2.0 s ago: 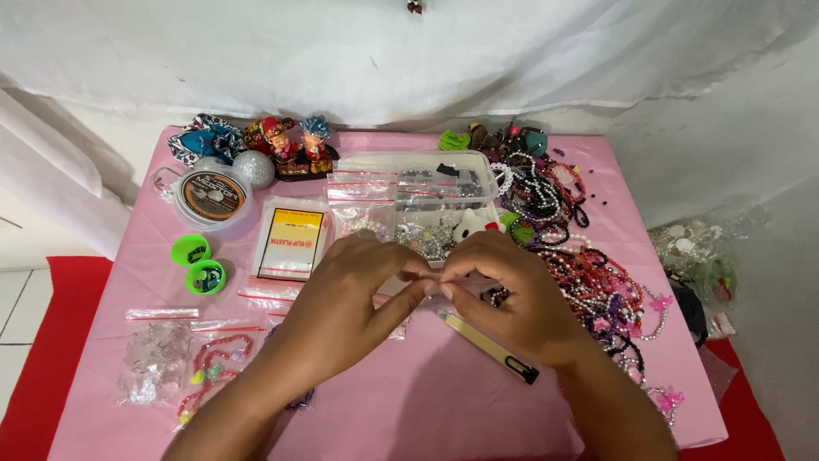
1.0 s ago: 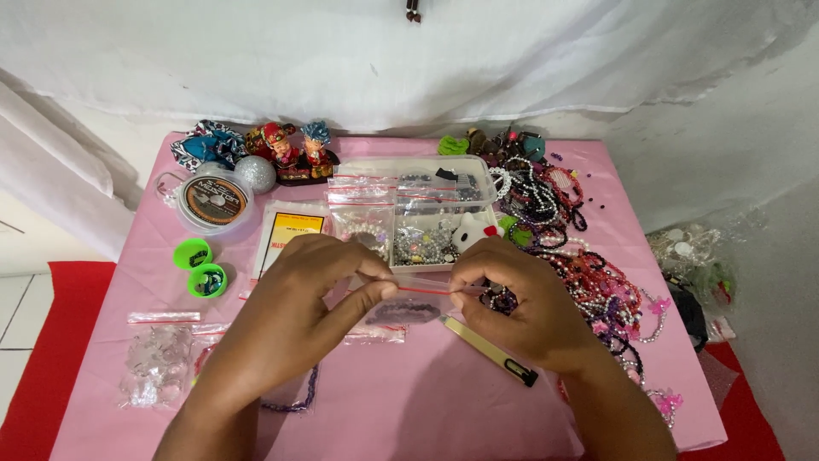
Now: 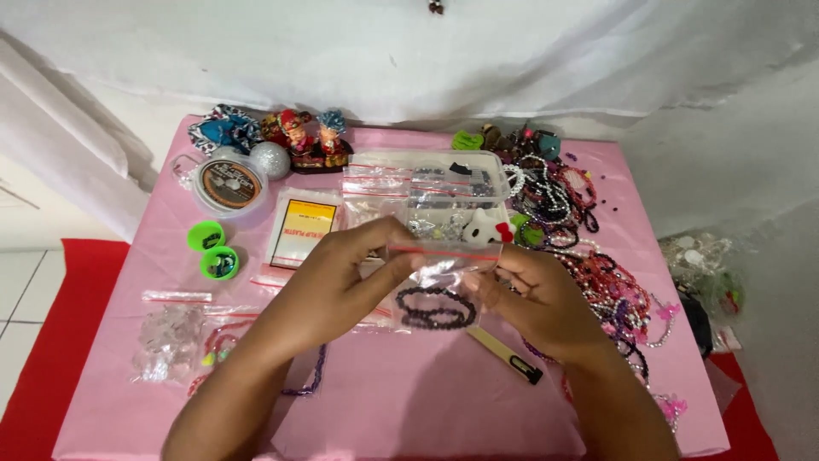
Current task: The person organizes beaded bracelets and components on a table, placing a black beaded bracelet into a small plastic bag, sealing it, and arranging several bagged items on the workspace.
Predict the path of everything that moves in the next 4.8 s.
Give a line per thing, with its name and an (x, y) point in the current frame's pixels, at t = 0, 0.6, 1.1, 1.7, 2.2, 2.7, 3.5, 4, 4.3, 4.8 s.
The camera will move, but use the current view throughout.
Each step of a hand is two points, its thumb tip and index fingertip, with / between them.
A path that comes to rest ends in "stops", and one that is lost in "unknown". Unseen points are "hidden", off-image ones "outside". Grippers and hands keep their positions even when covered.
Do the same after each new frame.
zip bag with black beaded bracelet: (436, 292) (475, 223) (435, 220) (465, 274) (275, 270) (315, 380) (398, 363) (354, 369) (356, 376) (343, 379)
left hand: (417, 258)/(415, 266) (418, 246)/(424, 234) (374, 214)/(371, 215) (440, 280)/(452, 273) (239, 286)/(230, 257) (298, 389)/(300, 373) (327, 426)/(306, 379) (291, 382)/(276, 348) (273, 376)/(256, 345) (252, 368)/(243, 340)
right hand: (476, 278)/(458, 271) (519, 234)/(501, 240) (490, 255)/(473, 262) (506, 257)/(498, 251) (586, 284)/(563, 285) (377, 429)/(376, 377) (416, 361)/(413, 362) (364, 387)/(372, 371) (366, 394)/(372, 379) (355, 392)/(358, 372)

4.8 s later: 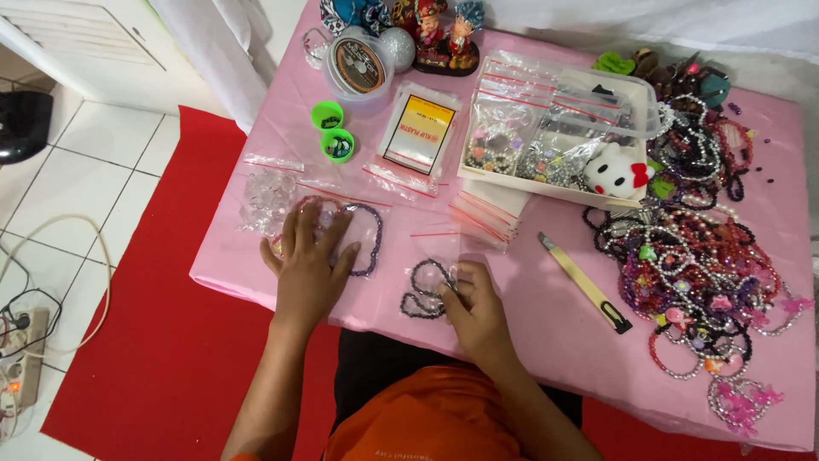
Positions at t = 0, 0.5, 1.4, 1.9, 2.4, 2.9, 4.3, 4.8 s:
zip bag with black beaded bracelet: (430, 278) (402, 250) (413, 265) stops
zip bag of clear beads: (267, 196) (267, 196) (245, 175) (501, 277) (612, 275) (702, 243) (590, 138) (541, 133)
left hand: (358, 244)/(351, 218) (350, 247)/(341, 216) (255, 180)/(222, 171) (495, 295)/(476, 259) (559, 236)/(564, 172) (563, 136)/(583, 121) (578, 113)/(587, 111) (548, 175)/(544, 171)
right hand: (445, 289)/(451, 273) (408, 293)/(411, 257) (426, 297)/(418, 285) (507, 290)/(501, 264) (627, 266)/(619, 237) (751, 250)/(724, 228) (576, 145)/(592, 117) (578, 142)/(585, 118)

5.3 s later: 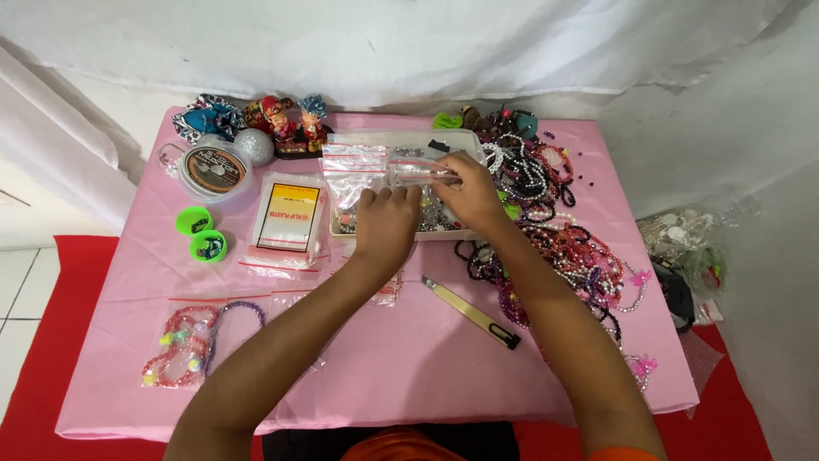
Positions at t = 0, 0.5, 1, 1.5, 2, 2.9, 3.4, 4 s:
zip bag with black beaded bracelet: (315, 348) (315, 348) (315, 348) (298, 332) (182, 325) (298, 330) stops
small empty zip bag: hidden hidden hidden hidden hidden (366, 271) (371, 271) (411, 247)
left hand: (408, 211)/(411, 207) (412, 216)/(404, 215) (374, 252)/(371, 247) (307, 369)/(292, 346) (174, 356)/(177, 346) (298, 357)/(278, 340) stops
right hand: (428, 181)/(431, 173) (436, 187)/(448, 164) (457, 216)/(462, 205) (455, 322)/(457, 306) (460, 323)/(460, 308) (393, 296)/(393, 294) (400, 253)/(394, 258) (427, 254)/(419, 244)

